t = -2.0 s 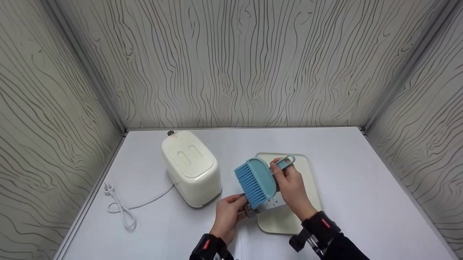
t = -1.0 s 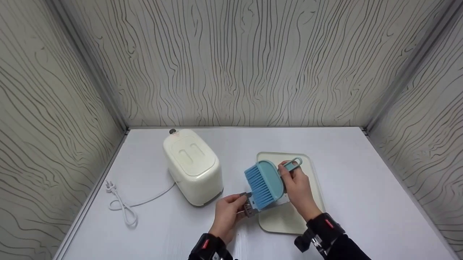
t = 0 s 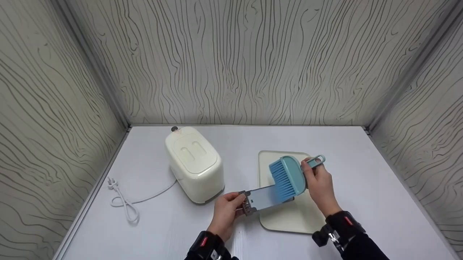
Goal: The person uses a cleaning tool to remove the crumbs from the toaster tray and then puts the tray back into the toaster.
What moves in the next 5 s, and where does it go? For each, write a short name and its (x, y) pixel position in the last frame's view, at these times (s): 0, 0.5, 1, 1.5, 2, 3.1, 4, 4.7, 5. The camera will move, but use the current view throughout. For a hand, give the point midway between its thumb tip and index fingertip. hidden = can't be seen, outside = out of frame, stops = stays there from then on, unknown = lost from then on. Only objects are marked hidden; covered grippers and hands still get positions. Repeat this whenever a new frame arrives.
blue hand brush: (292, 176) (300, 176) (298, 175) (292, 171) (280, 176) (271, 187) (283, 184) (299, 180) (303, 180)
metal toaster crumb tray: (265, 198) (266, 198) (266, 197) (266, 197) (260, 198) (252, 205) (258, 197) (266, 194) (266, 193)
right hand: (309, 169) (313, 169) (311, 170) (307, 167) (297, 169) (287, 176) (298, 174) (313, 173) (316, 175)

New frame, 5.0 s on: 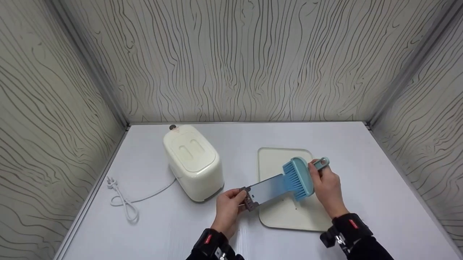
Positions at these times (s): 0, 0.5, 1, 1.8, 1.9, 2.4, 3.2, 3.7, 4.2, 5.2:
blue hand brush: (303, 177) (306, 175) (308, 171) (299, 170) (299, 171) (302, 179) (307, 182) (313, 173) (286, 168) (271, 174)
right hand: (316, 172) (319, 171) (326, 168) (315, 172) (314, 173) (319, 178) (326, 179) (330, 173) (305, 166) (286, 171)

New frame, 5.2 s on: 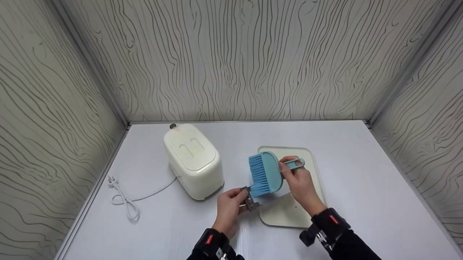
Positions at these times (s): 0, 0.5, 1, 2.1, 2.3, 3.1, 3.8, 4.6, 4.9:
blue hand brush: (271, 172) (280, 171) (291, 170) (298, 169) (298, 170) (290, 162) (267, 173) (274, 175) (280, 173)
right hand: (286, 170) (294, 170) (305, 168) (311, 170) (311, 170) (307, 164) (284, 170) (290, 171) (295, 170)

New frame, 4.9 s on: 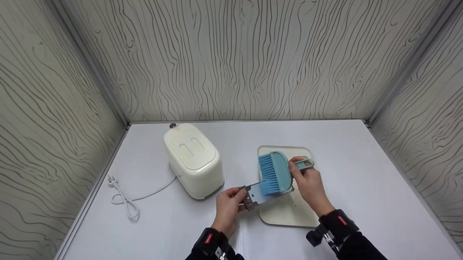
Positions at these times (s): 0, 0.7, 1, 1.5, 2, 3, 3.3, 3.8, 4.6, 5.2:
blue hand brush: (280, 172) (296, 168) (297, 168) (297, 168) (299, 167) (282, 165) (271, 173) (267, 181) (271, 184) (277, 183)
metal toaster crumb tray: (265, 196) (265, 191) (264, 191) (264, 191) (263, 191) (263, 192) (260, 198) (247, 202) (249, 201) (252, 198)
right hand: (295, 168) (310, 167) (310, 167) (310, 167) (313, 167) (299, 163) (289, 168) (284, 173) (286, 175) (292, 174)

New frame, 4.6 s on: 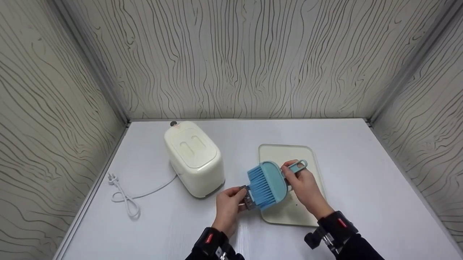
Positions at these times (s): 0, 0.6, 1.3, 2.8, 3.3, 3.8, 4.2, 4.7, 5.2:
blue hand brush: (272, 183) (278, 182) (287, 179) (303, 172) (305, 164) (298, 170) (299, 176) (302, 181) (304, 182)
metal toaster crumb tray: (250, 199) (253, 197) (263, 193) (263, 188) stops
right hand: (288, 174) (293, 173) (301, 171) (316, 169) (321, 164) (314, 170) (316, 173) (319, 175) (320, 177)

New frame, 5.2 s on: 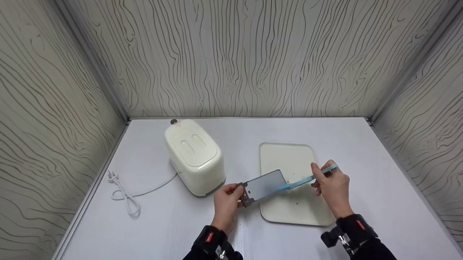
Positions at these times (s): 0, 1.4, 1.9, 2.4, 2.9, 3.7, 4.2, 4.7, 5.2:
blue hand brush: (305, 181) (325, 161) (343, 164) (351, 176) (352, 178) (351, 183) stops
right hand: (321, 176) (337, 167) (357, 170) (369, 184) (370, 194) (367, 207) (368, 206) (369, 197) (334, 182)

